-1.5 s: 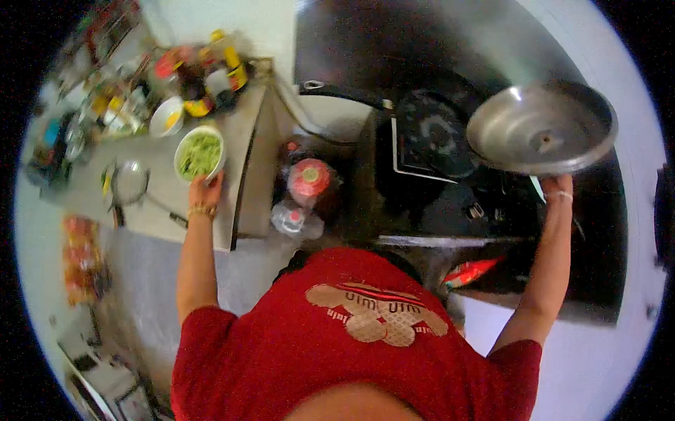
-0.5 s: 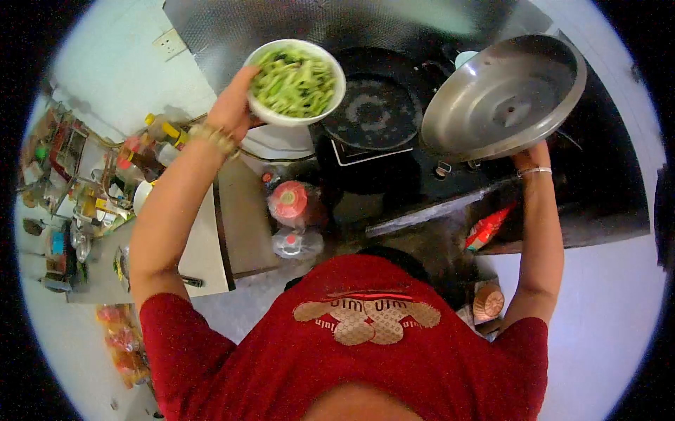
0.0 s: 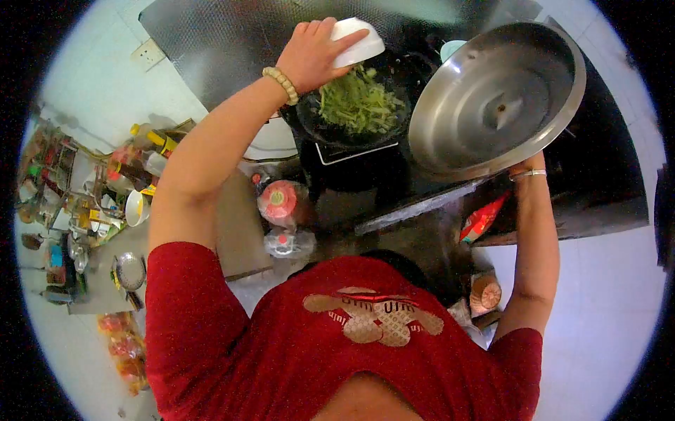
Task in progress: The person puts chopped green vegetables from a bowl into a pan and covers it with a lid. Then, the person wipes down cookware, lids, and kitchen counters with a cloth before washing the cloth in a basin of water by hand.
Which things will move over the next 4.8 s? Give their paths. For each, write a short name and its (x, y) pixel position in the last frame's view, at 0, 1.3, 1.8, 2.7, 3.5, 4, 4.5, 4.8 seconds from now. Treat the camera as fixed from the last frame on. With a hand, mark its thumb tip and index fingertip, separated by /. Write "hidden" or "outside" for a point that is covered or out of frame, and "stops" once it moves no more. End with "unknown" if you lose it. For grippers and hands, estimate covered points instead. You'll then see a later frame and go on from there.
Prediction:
large white bowl: (356, 42) (332, 76) (330, 83) (323, 80) (323, 58) (230, 79) (158, 245) (167, 256)
steel pan lid: (498, 102) (516, 118) (520, 132) (514, 132) (511, 129) (461, 63) (355, 91) (349, 98)
left hand: (344, 60)/(365, 29) (339, 67)/(329, 43) (306, 64)/(313, 75) (318, 59)/(314, 55) (295, 39)/(296, 33) (186, 95)/(208, 84) (143, 267)/(151, 252) (155, 276)/(163, 264)
right hand: (517, 110)/(509, 105) (535, 134)/(528, 128) (540, 150)/(532, 144) (533, 156)/(526, 150) (533, 145)/(524, 138) (495, 57)/(484, 65) (355, 55)/(370, 42) (350, 62)/(363, 48)

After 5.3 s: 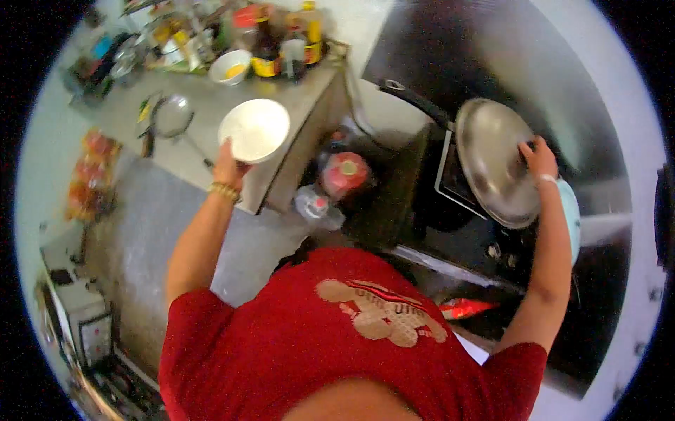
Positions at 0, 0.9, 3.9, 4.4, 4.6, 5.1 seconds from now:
large white bowl: (254, 131) (242, 112) hidden hidden hidden hidden
left hand: (227, 138)/(239, 135) (219, 117)/(224, 120) (186, 384)/(187, 382) (172, 397)/(174, 396) (183, 384)/(188, 385) (169, 393)/(170, 391)
right hand: (522, 144)/(534, 141) (487, 232)/(490, 224) (98, 294)/(98, 292) (102, 277)/(104, 276) (90, 311)/(90, 310) (106, 407)/(106, 407)

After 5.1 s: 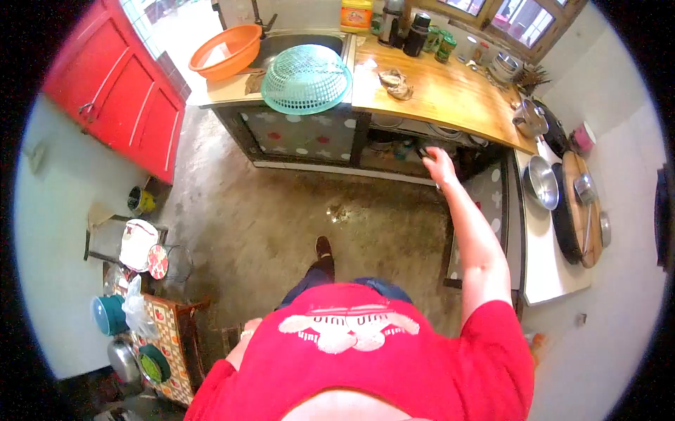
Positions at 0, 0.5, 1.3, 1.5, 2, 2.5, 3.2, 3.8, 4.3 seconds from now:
light beige cloth: (397, 84) (391, 75) (375, 72) (365, 91) (397, 87) stops
brown cloth: (254, 83) (254, 83) (254, 83) (254, 83) (254, 83) (254, 83) (259, 82) (240, 91) (232, 99)
left hand: (262, 322)/(262, 324) (249, 221)/(251, 224) (276, 191)/(278, 192) (264, 232)/(266, 235) (193, 220)/(194, 227) (181, 85)/(182, 92) (197, 63)/(202, 64) stops
right hand: (425, 161)/(429, 152) (392, 90)/(400, 78) (386, 74)/(382, 68) (383, 89)/(373, 83) (325, 73)/(325, 70) (248, 46)/(259, 52) (245, 78)/(251, 73) (218, 90)/(222, 85) (369, 68)/(387, 65)

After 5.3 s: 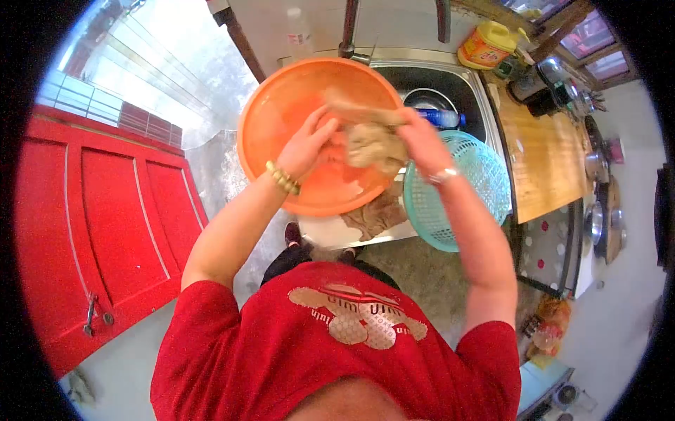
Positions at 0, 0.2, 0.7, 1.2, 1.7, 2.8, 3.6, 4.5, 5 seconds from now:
light beige cloth: (371, 139) (326, 147) (294, 172) (325, 144) (308, 144) (311, 128) (334, 133) (317, 130) (331, 139)
left hand: (330, 126)/(333, 117) (308, 145)/(308, 139) (317, 136)/(326, 140) (321, 141)/(319, 138) (299, 137)/(310, 141) (303, 104)/(302, 106) (334, 135)/(338, 125) (315, 143)/(320, 124) (326, 151)/(337, 128)
right hand: (407, 130)/(398, 117) (347, 140)/(343, 128) (282, 148)/(290, 140) (319, 130)/(323, 125) (295, 151)/(304, 141) (318, 140)/(332, 134) (340, 114)/(325, 112) (314, 125)/(316, 127) (339, 113)/(323, 112)

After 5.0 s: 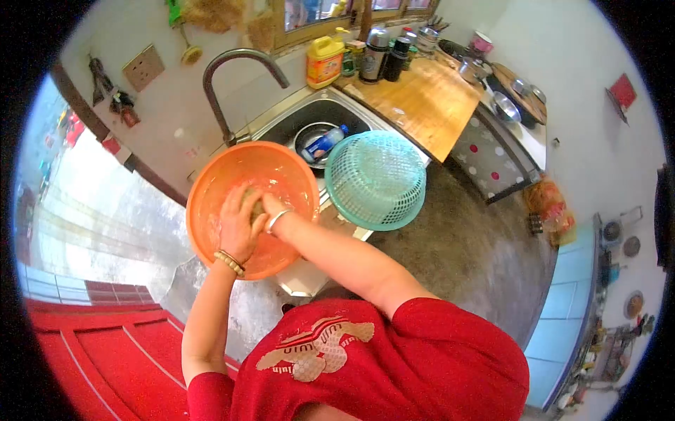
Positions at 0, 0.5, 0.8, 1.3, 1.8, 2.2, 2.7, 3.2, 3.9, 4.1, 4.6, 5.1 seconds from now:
light beige cloth: (256, 206) (247, 220) (253, 199) (260, 202) (325, 165) (373, 142) (419, 121) (432, 123) stops
brown cloth: (319, 253) (319, 253) (319, 253) (319, 253) (319, 253) (319, 253) (333, 227) (288, 299) (257, 234) (247, 232) (234, 221) (240, 219)
left hand: (257, 214)/(253, 193) (238, 202)/(244, 208) (236, 194)/(241, 198) (245, 205)/(241, 184) (255, 211)/(254, 213) (256, 237)/(259, 233) (338, 257)/(340, 236) (284, 282)/(289, 281) (240, 230)/(241, 226) (240, 218)/(249, 217) (227, 215)/(240, 214) (234, 221)/(238, 211)
right hand: (251, 186)/(240, 192) (229, 195)/(236, 196) (241, 190)/(248, 192) (239, 189)/(242, 200) (230, 200)/(231, 196) (231, 225)/(224, 218) (422, 111)/(419, 111) (387, 154)/(384, 149) (268, 221)/(269, 214) (241, 227)/(245, 222) (225, 225)/(234, 225) (223, 240)/(228, 236)

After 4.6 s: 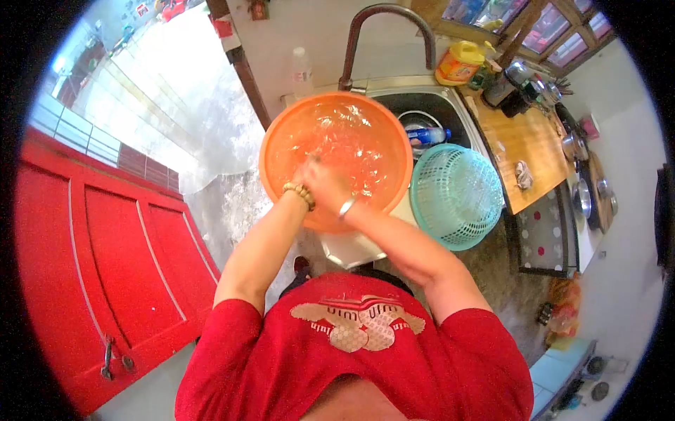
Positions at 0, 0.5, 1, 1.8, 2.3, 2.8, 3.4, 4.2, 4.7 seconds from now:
brown cloth: (313, 161) (318, 162) (323, 163) (311, 170) (336, 155) (334, 156) (320, 166) (301, 181) (440, 279)
left hand: (313, 153)/(327, 159) (317, 162)/(324, 155) (317, 160)/(327, 152) (310, 150)/(316, 155) (331, 156)/(334, 142) (338, 166)/(333, 141) (334, 177)/(331, 153) (324, 187)/(324, 167) (443, 273)/(441, 273)
right hand: (311, 161)/(317, 166) (302, 175)/(307, 173) (330, 150)/(332, 148) (325, 153)/(326, 153) (340, 134)/(333, 140) (335, 130)/(325, 137) (327, 145)/(313, 152) (317, 154)/(310, 163) (463, 297)/(460, 289)

